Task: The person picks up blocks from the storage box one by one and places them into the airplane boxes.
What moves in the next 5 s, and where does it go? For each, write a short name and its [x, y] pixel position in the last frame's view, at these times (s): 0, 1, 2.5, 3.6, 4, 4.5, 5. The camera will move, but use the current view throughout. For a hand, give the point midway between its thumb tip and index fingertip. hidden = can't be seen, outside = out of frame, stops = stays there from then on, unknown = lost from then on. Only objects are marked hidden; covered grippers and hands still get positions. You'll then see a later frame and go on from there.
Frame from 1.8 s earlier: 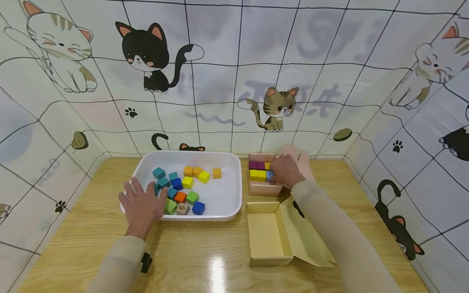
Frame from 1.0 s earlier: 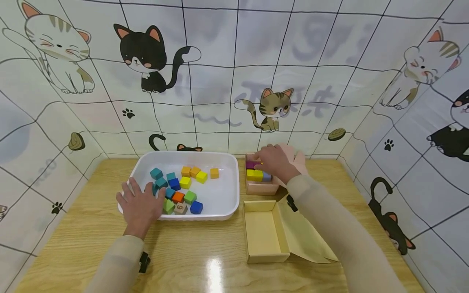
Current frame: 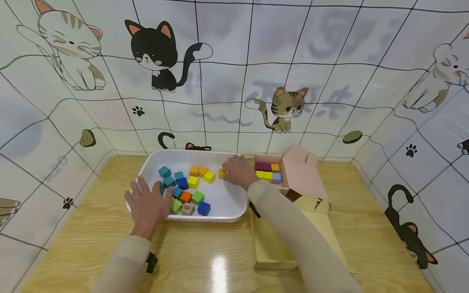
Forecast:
orange wooden cube: [222, 173] [226, 169] [260, 177] stops
right hand: [226, 175] [231, 170] [265, 179] [266, 177] [265, 175] [247, 167] [219, 174]

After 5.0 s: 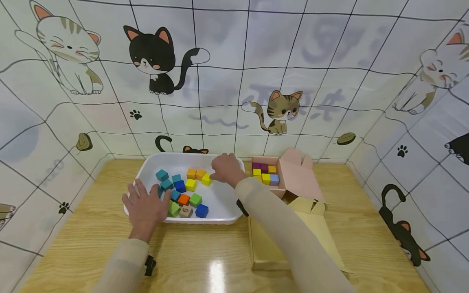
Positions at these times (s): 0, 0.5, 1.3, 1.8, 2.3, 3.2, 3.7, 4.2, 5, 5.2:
yellow wooden cube: [207, 179] [205, 179] [211, 172] [244, 161] [268, 172] [267, 179] stops
right hand: [216, 176] [212, 180] [220, 174] [248, 160] [272, 173] [275, 181] [272, 181] [270, 181] [233, 180] [218, 190]

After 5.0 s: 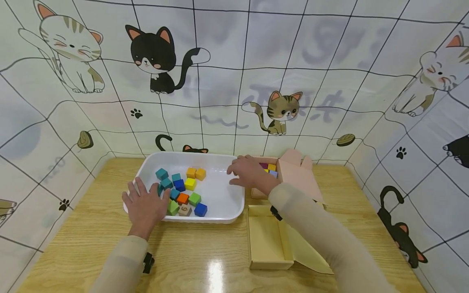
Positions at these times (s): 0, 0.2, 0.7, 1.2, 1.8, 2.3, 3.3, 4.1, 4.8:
dark blue wooden cube: [201, 209] [201, 209] [201, 209] [201, 210] [207, 203] [245, 169] [273, 180] stops
right hand: [232, 180] [217, 189] [203, 210] [204, 210] [211, 203] [250, 170] [281, 180] stops

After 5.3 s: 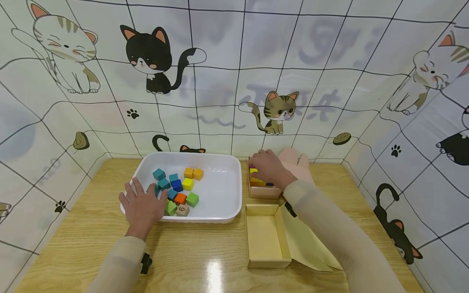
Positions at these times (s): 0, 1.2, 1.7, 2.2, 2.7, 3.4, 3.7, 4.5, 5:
green wooden cube: [192, 199] [193, 199] [195, 202] [212, 182] [251, 166] [256, 181] stops
right hand: [252, 173] [197, 202] [199, 202] [217, 183] [255, 168] [261, 182] [261, 184] [259, 184] [256, 178]

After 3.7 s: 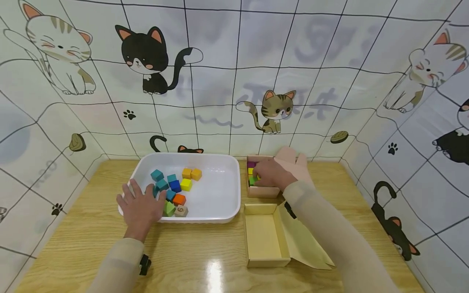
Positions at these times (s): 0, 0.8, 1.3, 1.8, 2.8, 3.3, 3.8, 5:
orange wooden cube: [196, 174] [196, 174] [196, 174] [196, 174] [195, 174] [198, 177] [204, 181] [242, 165]
right hand: [259, 183] [258, 183] [255, 177] [229, 176] [201, 179] [202, 177] [209, 181] [247, 166]

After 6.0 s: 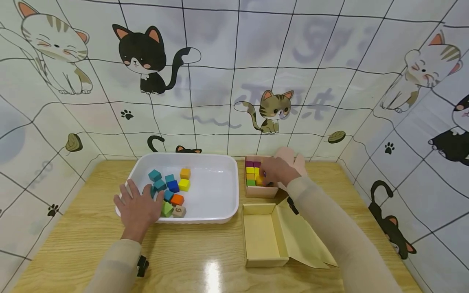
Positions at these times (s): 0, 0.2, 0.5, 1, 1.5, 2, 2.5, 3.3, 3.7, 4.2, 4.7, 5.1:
yellow wooden cube: [184, 185] [184, 185] [184, 185] [184, 185] [184, 185] [184, 185] [184, 185] [182, 183] [183, 185] [202, 174] [249, 166] [269, 177]
right hand: [266, 183] [266, 183] [267, 184] [268, 182] [246, 172] [205, 179] [192, 183] [186, 186] [189, 185] [206, 173] [255, 167] [273, 175]

